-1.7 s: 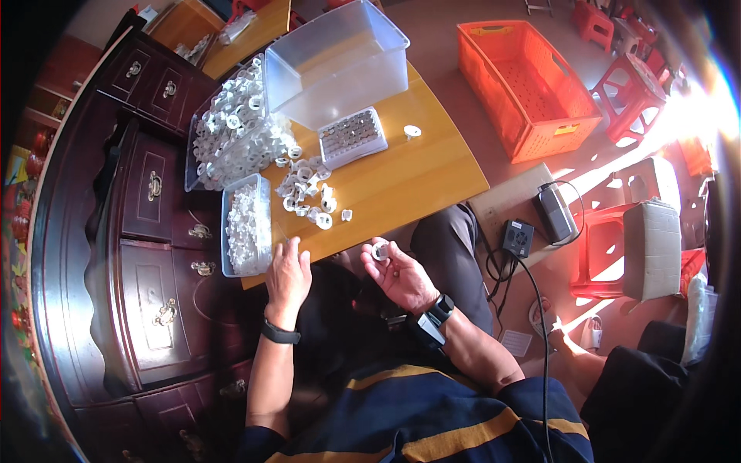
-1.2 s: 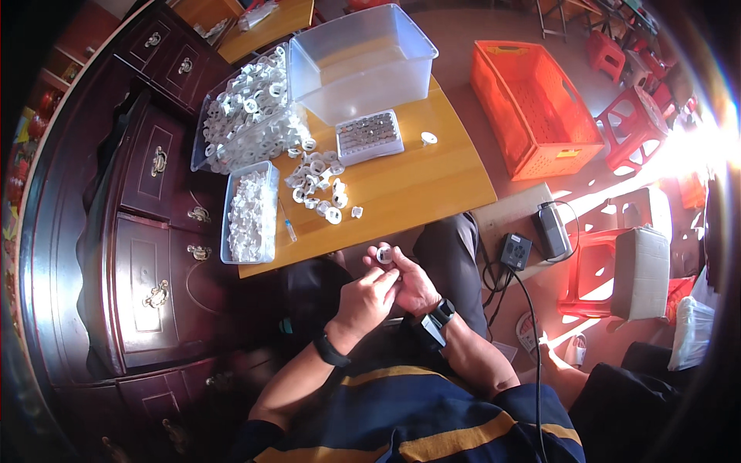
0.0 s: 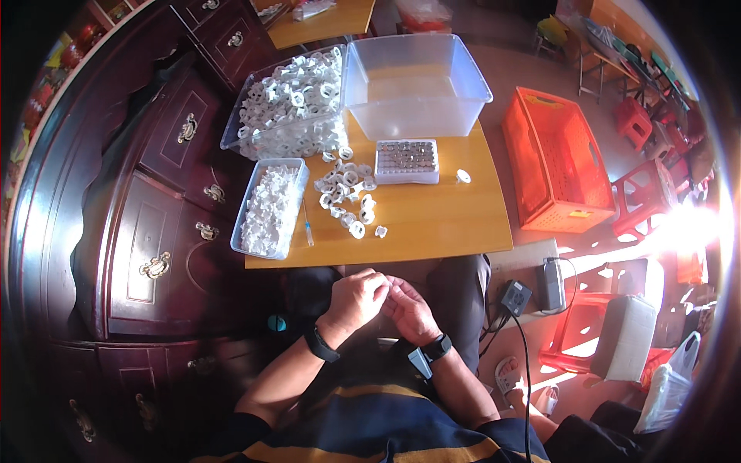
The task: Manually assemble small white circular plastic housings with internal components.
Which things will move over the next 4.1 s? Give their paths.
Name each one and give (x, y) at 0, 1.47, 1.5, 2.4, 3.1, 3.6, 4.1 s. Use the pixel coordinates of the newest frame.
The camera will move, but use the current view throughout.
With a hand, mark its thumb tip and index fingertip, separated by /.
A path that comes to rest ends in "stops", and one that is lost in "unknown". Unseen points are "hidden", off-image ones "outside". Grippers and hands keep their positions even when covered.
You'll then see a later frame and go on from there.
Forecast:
left hand: (384, 284)/(384, 283) (408, 158)/(406, 159) (409, 158)/(407, 159) (386, 278)/(386, 273) (393, 282)/(390, 274) (388, 280)/(384, 272) (381, 234)/(381, 231)
right hand: (396, 286)/(383, 281) (405, 286)/(392, 277) stops

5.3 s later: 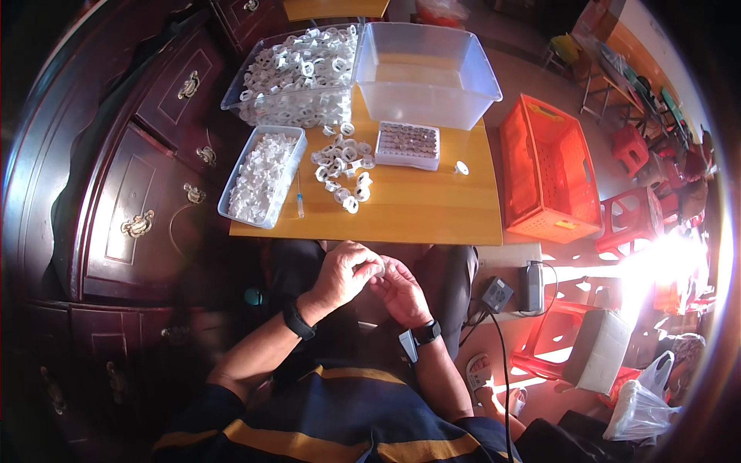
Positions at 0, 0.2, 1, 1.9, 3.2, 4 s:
left hand: (375, 265)/(378, 262) (377, 264)/(379, 259) (365, 270)/(370, 260) (358, 276)/(358, 258) (369, 264)/(376, 257) (379, 269)/(393, 236)
right hand: (393, 267)/(379, 259) (394, 267)/(380, 259) (381, 268)/(373, 260) (376, 271)/(380, 255) (385, 266)/(379, 253) (392, 264)/(386, 254)

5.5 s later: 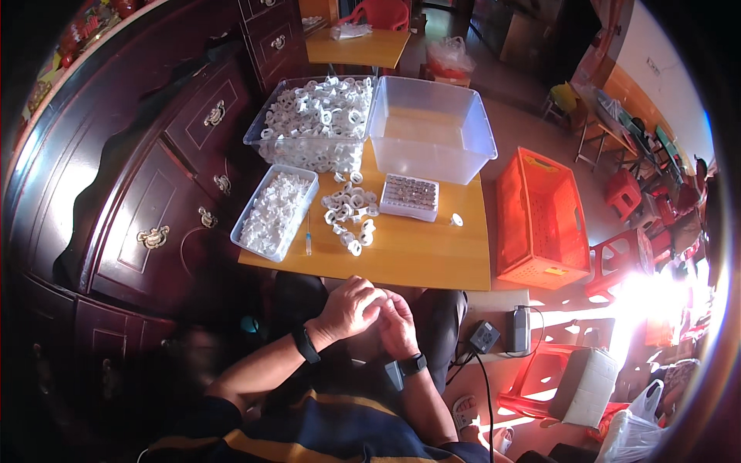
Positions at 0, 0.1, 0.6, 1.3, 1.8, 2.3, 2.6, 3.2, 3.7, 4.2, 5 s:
small blue-handled screwdriver: (308, 237) (308, 237) (308, 237) (308, 237) (310, 241) (299, 256) (332, 322) (366, 313) hidden hidden hidden
left hand: (376, 305)/(380, 298) (375, 305)/(379, 298) (374, 306)/(373, 302) (357, 264)/(356, 261) (318, 254)/(306, 241) (298, 267)/(293, 259) (317, 325)/(326, 318) (357, 320)/(366, 309) (371, 314)/(373, 309) (376, 308)/(373, 310) (374, 299)/(376, 300)
right hand: (387, 303)/(383, 294) (387, 303)/(381, 295) (386, 304)/(379, 296) (393, 300)/(386, 294) (403, 298)/(393, 293) (402, 295)/(389, 290) (394, 297)/(388, 288) stops

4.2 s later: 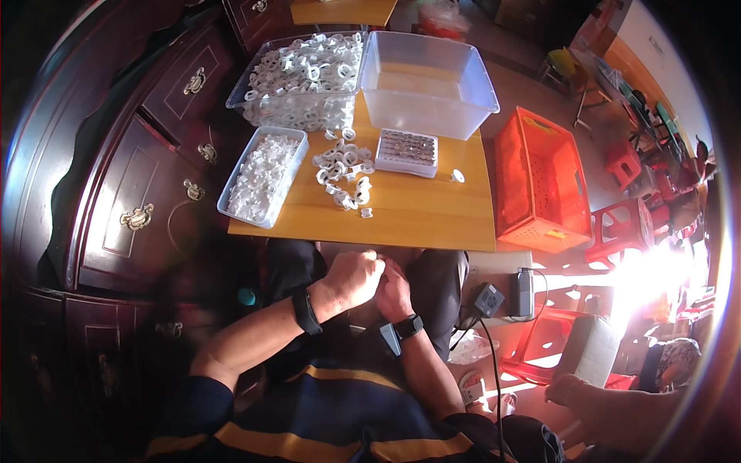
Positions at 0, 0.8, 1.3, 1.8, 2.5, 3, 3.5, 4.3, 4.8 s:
white circular plastic housing: (379, 263) (382, 264) (384, 263) (379, 261) (370, 261) (368, 265) (366, 268) (363, 269) (361, 273)
small blue-handled screwdriver: hidden hidden hidden (378, 262) (386, 258) (392, 256) (408, 261) (399, 263) (382, 258)
left hand: (377, 271)/(374, 273) (375, 261)/(376, 262) (375, 262)/(375, 260) (358, 261)/(358, 260) (352, 263)/(358, 261) (345, 263)/(353, 262) (347, 264)/(359, 263) (347, 265)/(353, 264) (348, 255)/(348, 256)
right hand: (386, 262)/(376, 257) (390, 257)/(379, 251) (389, 257)/(380, 251) (390, 255)/(378, 248) (379, 261)/(368, 249) (384, 259)/(366, 255) (383, 259)/(362, 259) (378, 261)/(359, 260) (376, 263)/(356, 263)

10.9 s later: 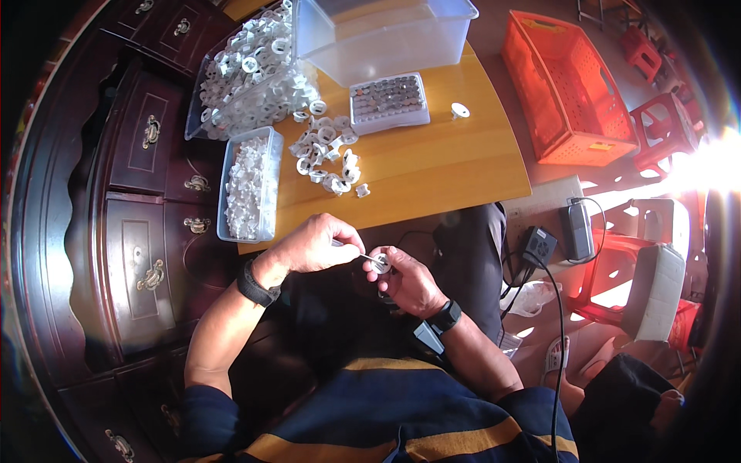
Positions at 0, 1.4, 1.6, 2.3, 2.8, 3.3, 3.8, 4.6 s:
white circular plastic housing: (381, 263) (408, 258) (387, 272) (383, 270) (384, 266) (386, 263) (384, 263) (381, 268)
small blue-handled screwdriver: (364, 256) (349, 240) (308, 208) (338, 263) (331, 249) (348, 255) (354, 261) (376, 268)
left hand: (356, 251)/(359, 252) (330, 252)/(329, 242) (300, 227)/(300, 222) (323, 275)/(326, 270) (314, 268)/(316, 265) (326, 272)/(330, 266) (336, 273)/(342, 262) (353, 277)/(365, 269)
right hand: (394, 246)/(372, 255) (419, 251)/(404, 249) (398, 264)/(385, 262) (396, 263)/(378, 258) (400, 257)/(378, 256) (402, 255)/(377, 256) (401, 255)/(380, 255) (398, 255)/(373, 263)

